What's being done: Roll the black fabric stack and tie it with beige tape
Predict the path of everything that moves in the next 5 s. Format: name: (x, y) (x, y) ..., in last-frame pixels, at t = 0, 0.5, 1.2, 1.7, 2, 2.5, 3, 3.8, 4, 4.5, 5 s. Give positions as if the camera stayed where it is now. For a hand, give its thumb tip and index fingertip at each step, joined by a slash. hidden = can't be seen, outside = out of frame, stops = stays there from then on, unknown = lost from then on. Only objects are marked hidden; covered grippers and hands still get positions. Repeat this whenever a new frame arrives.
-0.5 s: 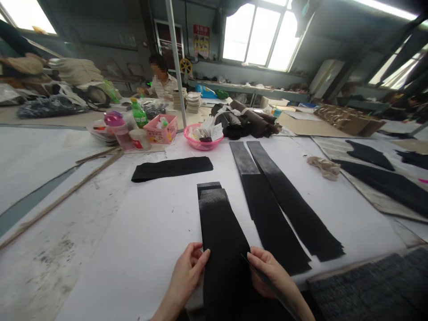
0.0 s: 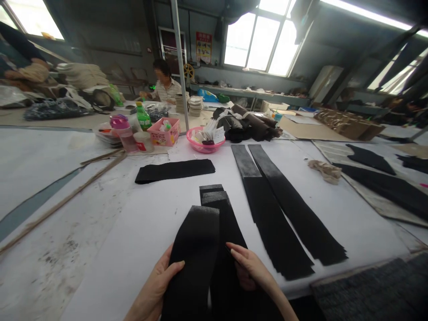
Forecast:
black fabric strip with shiny end: (263, 280) (254, 271) (246, 282) (251, 277) (251, 272) (256, 258) (249, 278) (234, 289) (238, 274) (189, 250) (167, 240)
black fabric strip with shiny end: (193, 266) (170, 262) (170, 259) (172, 261) (176, 261) (179, 259) (176, 257) stops
left hand: (182, 258)/(180, 237) (157, 267)/(156, 251) (157, 269)/(148, 247) (159, 256)/(157, 246) (167, 263)/(163, 248) (163, 277)/(161, 251) (174, 312)/(193, 286) (181, 317)/(194, 302) outside/(195, 301) (157, 236)/(179, 233) (160, 222)/(170, 215)

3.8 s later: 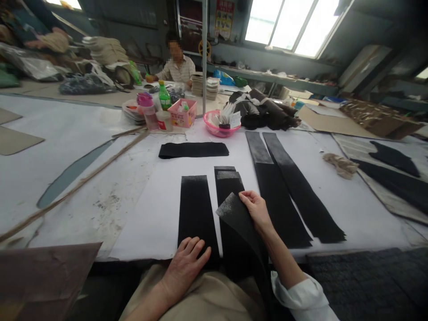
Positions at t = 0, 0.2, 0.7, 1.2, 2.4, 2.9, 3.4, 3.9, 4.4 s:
black fabric strip with shiny end: (246, 241) (250, 231) (212, 208) (195, 199) (194, 200) (195, 198) stops
left hand: (201, 257)/(211, 249) (207, 267)/(212, 247) (189, 194)/(204, 196) (190, 184)/(195, 182) (184, 179)/(182, 187) (185, 181)/(182, 190) (184, 183)/(182, 188) (184, 179)/(183, 187) (183, 179)/(181, 187)
right hand: (242, 194)/(242, 196) (247, 192)/(246, 195) (218, 178)/(218, 180) (207, 171)/(207, 176) (204, 181)/(207, 184) (206, 176)/(210, 182) stops

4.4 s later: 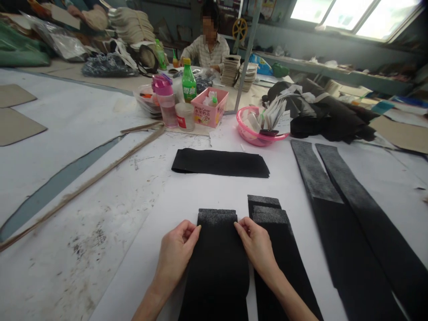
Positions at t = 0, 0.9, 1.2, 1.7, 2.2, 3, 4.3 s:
black fabric strip with shiny end: (217, 267) (217, 259) (217, 258) (218, 260) (218, 256) (217, 261) (216, 299)
left hand: (201, 226)/(197, 237) (200, 223)/(194, 237) (200, 223)/(194, 238) (201, 223)/(195, 238) (204, 225)/(195, 239) (203, 225)/(196, 239) (205, 233)/(217, 225)
right hand: (237, 223)/(241, 235) (235, 221)/(239, 232) (235, 220)/(239, 232) (236, 219)/(241, 231) (239, 220)/(242, 232) (238, 220)/(241, 230) (222, 218)/(223, 213)

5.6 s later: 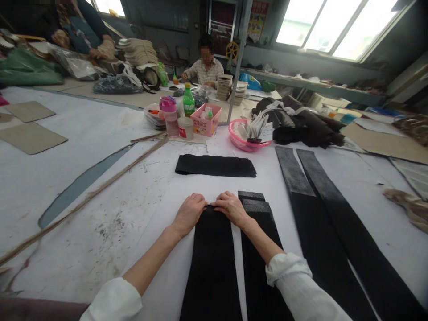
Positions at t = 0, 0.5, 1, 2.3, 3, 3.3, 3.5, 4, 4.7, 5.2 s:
left hand: (206, 208)/(207, 208) (205, 208)/(204, 204) (204, 208)/(205, 208) (200, 212)/(204, 205) (204, 214)/(211, 205) (207, 213)/(214, 206) (208, 213)/(216, 206) (209, 213)/(218, 206) (212, 212)/(222, 206) (215, 212)/(224, 206)
right hand: (214, 209)/(210, 205) (214, 208)/(210, 204) (215, 208)/(207, 205) (216, 208)/(208, 205) (217, 208)/(217, 208) (218, 209)/(218, 209) (219, 209)/(221, 208) (223, 209)/(223, 209) (227, 208)/(227, 209) (227, 208)/(227, 209)

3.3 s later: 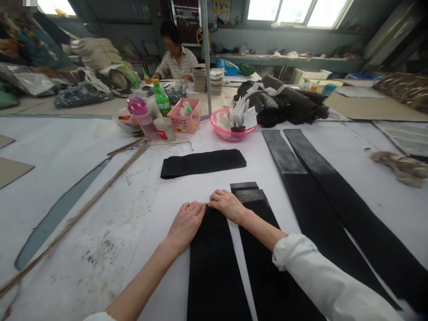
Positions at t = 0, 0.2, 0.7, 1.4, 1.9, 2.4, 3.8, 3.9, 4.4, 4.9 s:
black fabric strip with shiny end: (215, 266) (215, 265) (215, 265) (216, 264) (217, 260) (216, 256) (215, 261) stops
left hand: (199, 214)/(206, 205) (200, 214)/(207, 205) (202, 213)/(210, 204) (205, 212)/(214, 204) (207, 212)/(217, 203) (208, 211)/(217, 203) (208, 211)/(217, 202) (208, 211)/(217, 202) (208, 212)/(214, 203) (194, 216)/(200, 205)
right hand: (211, 207)/(211, 207) (212, 207)/(213, 205) (216, 206)/(216, 206) (219, 204)/(221, 205) (220, 204)/(221, 205) (221, 204)/(221, 201) (224, 205)/(220, 204) (224, 206)/(220, 204) (222, 209)/(216, 202) (223, 208)/(216, 200)

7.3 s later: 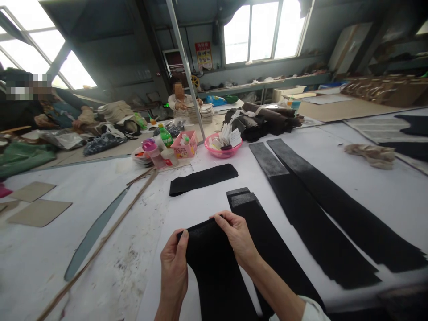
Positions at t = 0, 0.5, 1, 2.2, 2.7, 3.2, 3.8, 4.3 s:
black fabric strip with shiny end: (217, 272) (219, 281) (208, 265) (217, 283) (219, 285) (208, 278) (209, 274) (214, 272)
left hand: (188, 232)/(190, 228) (199, 234)/(197, 236) (203, 240)/(204, 249) (175, 254)/(177, 242) (202, 236)/(203, 243) (195, 234)/(192, 242) (191, 234)/(190, 241) (186, 238)/(189, 242)
right hand: (217, 215)/(211, 218) (209, 229)/(208, 229) (207, 236)/(208, 241) (215, 222)/(219, 229) (206, 227)/(209, 234) (213, 222)/(216, 229) (214, 227)/(212, 221) (216, 223)/(215, 225)

